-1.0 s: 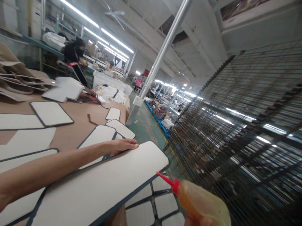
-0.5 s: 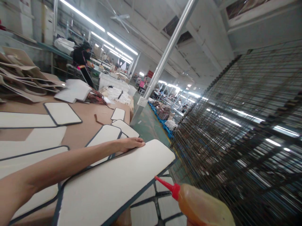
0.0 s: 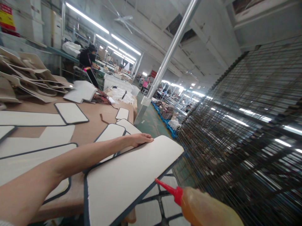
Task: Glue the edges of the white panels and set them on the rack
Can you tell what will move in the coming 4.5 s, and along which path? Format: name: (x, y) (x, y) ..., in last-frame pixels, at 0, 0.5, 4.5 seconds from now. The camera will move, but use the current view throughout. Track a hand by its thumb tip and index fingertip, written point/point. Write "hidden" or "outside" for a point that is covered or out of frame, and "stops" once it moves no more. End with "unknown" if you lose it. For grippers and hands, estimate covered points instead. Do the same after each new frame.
white panel with dark edging: (130, 178) (139, 175) (155, 156)
glue bottle with red nozzle: hidden (200, 210) (168, 192)
left hand: (156, 141)/(153, 143) (159, 140)/(156, 141) (138, 149)/(139, 146)

